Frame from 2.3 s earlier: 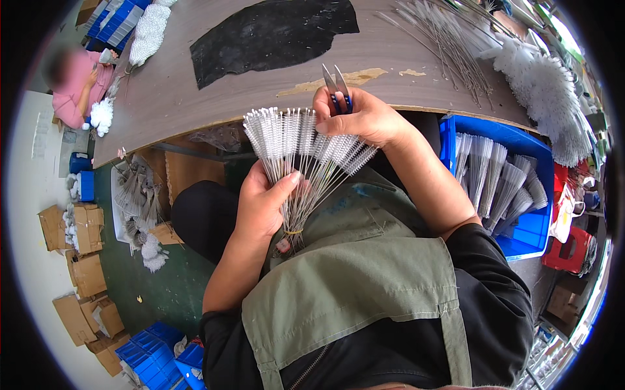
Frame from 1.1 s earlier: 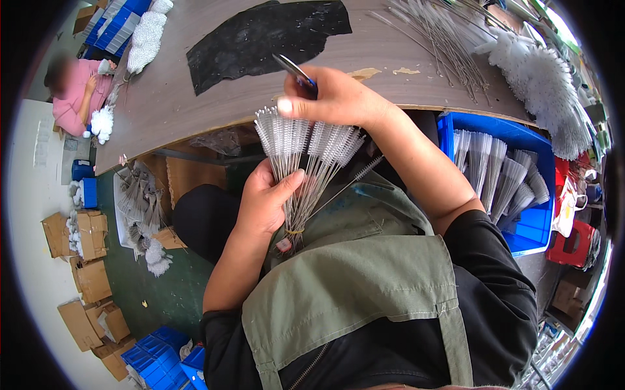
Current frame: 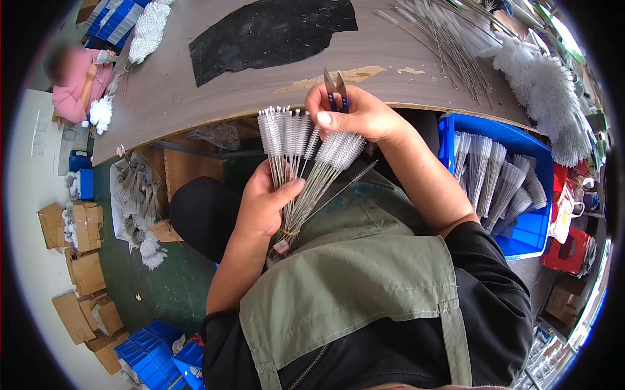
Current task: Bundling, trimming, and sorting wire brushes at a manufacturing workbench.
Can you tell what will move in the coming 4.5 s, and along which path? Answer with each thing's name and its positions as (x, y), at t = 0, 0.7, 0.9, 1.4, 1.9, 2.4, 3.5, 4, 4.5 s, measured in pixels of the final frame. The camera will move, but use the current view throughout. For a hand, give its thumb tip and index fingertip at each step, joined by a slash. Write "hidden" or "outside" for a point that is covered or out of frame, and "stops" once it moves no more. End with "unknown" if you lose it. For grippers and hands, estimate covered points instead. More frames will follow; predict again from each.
fanned bundle of wire brushes: (305, 171) (304, 169) (308, 169) (313, 172) (310, 172) (308, 173) (315, 175) (315, 177) (319, 183)
blue thread snips: (337, 94) (333, 92) (328, 88) (329, 81) (333, 85) (331, 89) (320, 81) (316, 94) (318, 101)
left hand: (301, 182)/(289, 167) (292, 172)/(290, 160) (299, 171)/(297, 160) (297, 175)/(299, 165) (295, 175)/(291, 167) (296, 175)/(293, 166) (298, 173)/(296, 172) (280, 167)/(297, 171) (293, 179)/(298, 173)
right hand: (315, 123)/(311, 118) (319, 121)/(305, 110) (312, 100)/(307, 108) (307, 116)/(305, 109) (313, 122)/(303, 107) (323, 130)/(305, 112) (300, 102)/(307, 107) (312, 129)/(300, 116) (307, 128)/(305, 125)

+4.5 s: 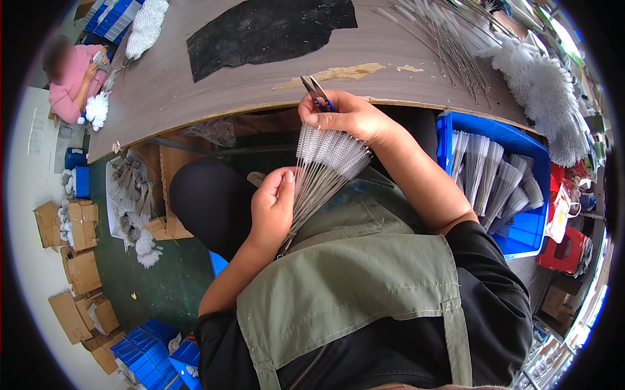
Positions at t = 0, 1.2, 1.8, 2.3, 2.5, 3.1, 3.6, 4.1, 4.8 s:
fanned bundle of wire brushes: (317, 179) (123, 221) (237, 211) hidden hidden hidden hidden hidden hidden
blue thread snips: (318, 97) hidden hidden (426, 58) stops
left hand: (291, 175)/(296, 170) (155, 218)/(144, 198) (241, 235)/(243, 231) (265, 192)/(265, 175) (221, 179)/(223, 169) unknown
right hand: (307, 123)/(304, 121) (441, 43)/(446, 36) (446, 59)/(446, 41) (533, 213)/(535, 214) (486, 230)/(485, 230) (437, 252)/(433, 252) (445, 236)/(440, 243) (446, 232)/(441, 243) (446, 231)/(442, 242)

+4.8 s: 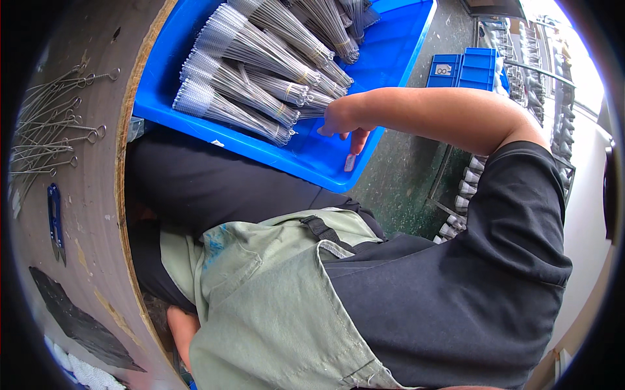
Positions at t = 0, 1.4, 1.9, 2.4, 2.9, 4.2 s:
small red-bordered label sticker: (350, 163) (352, 162) (351, 161) (348, 161) (348, 166) outside
right hand: (319, 130)/(329, 131) (323, 168)/(302, 147) (330, 170)/(303, 147) (327, 172)/(295, 148) (351, 164)/(354, 152) (173, 328)/(168, 313)

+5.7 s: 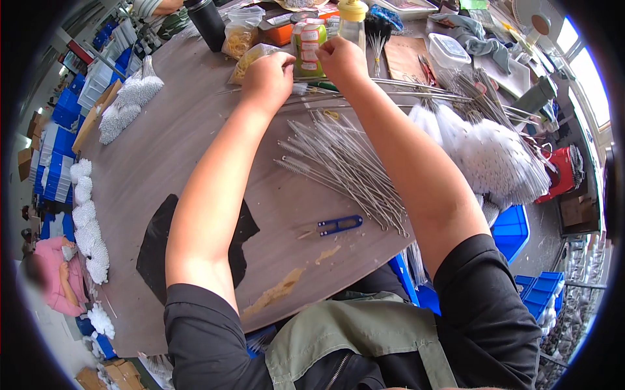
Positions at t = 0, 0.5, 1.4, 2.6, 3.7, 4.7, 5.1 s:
left hand: (291, 64)/(291, 58) (292, 58)/(297, 25) (306, 68)/(319, 23) (288, 49)/(304, 18) (415, 260)/(405, 259) (424, 264)/(423, 265) (423, 254)/(423, 256)
right hand: (317, 51)/(322, 52) (315, 76)/(318, 73) (315, 76)/(319, 73) (319, 163)/(334, 146) (463, 247)/(467, 248) (442, 239)/(438, 240) (446, 240)/(442, 241)

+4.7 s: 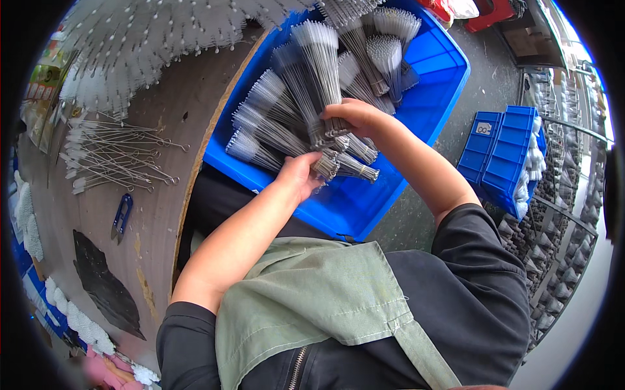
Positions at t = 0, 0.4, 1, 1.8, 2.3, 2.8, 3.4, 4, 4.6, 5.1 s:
bunch of wire brush bundles: (306, 104) (304, 103) (301, 104) (403, 176) (472, 241) (500, 370) (67, 305) (75, 268) (76, 277) (76, 277)
bunch of wire brush bundles: hidden hidden hidden hidden (316, 159) (316, 159) (316, 159) (316, 159) (316, 159) (336, 117)
left hand: (317, 153)/(320, 154) (307, 143)/(313, 143) (312, 142)/(321, 143) (378, 230)/(354, 208) (403, 267)/(388, 230) (404, 344)/(403, 327) (111, 335)/(103, 326) (98, 294)/(103, 297) (93, 304)/(102, 300) (155, 290)/(153, 271)
right hand: (323, 113)/(320, 115) (328, 112)/(327, 115) (323, 111)/(318, 115) (416, 232)/(399, 217) (442, 274)/(440, 238) (454, 325)/(470, 283) (102, 335)/(75, 302) (85, 273)/(92, 254) (271, 168)/(273, 149) (356, 137)/(372, 129)

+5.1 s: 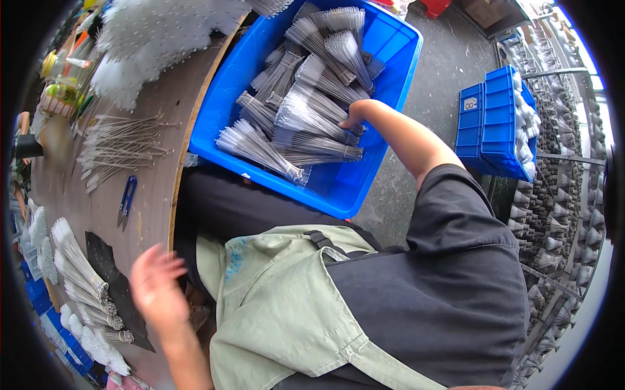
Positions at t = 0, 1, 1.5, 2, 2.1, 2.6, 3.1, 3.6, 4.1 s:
bunch of wire brush bundles: (317, 119) (308, 133) (298, 130) (341, 114) (363, 114) (168, 140) (72, 255) (69, 248) (69, 248)
single bundle of wire brushes: (258, 111) (258, 111) (258, 111) (258, 111) (258, 111) hidden hidden hidden (267, 123)
left hand: (151, 267)/(151, 254) (328, 148)/(327, 164) (313, 142)/(322, 153) (352, 147)/(350, 148) (364, 157)/(347, 146) (196, 249)/(129, 217) (85, 275)/(78, 293) (98, 291)/(82, 297) (231, 191)/(228, 175)
right hand: (337, 130)/(352, 121) (313, 144)/(327, 139) (319, 139)/(324, 145) (366, 148)/(356, 146) (385, 165)/(369, 154) (239, 268)/(219, 225) (85, 271)/(87, 241) (104, 201)/(102, 183) (269, 115)/(269, 105)

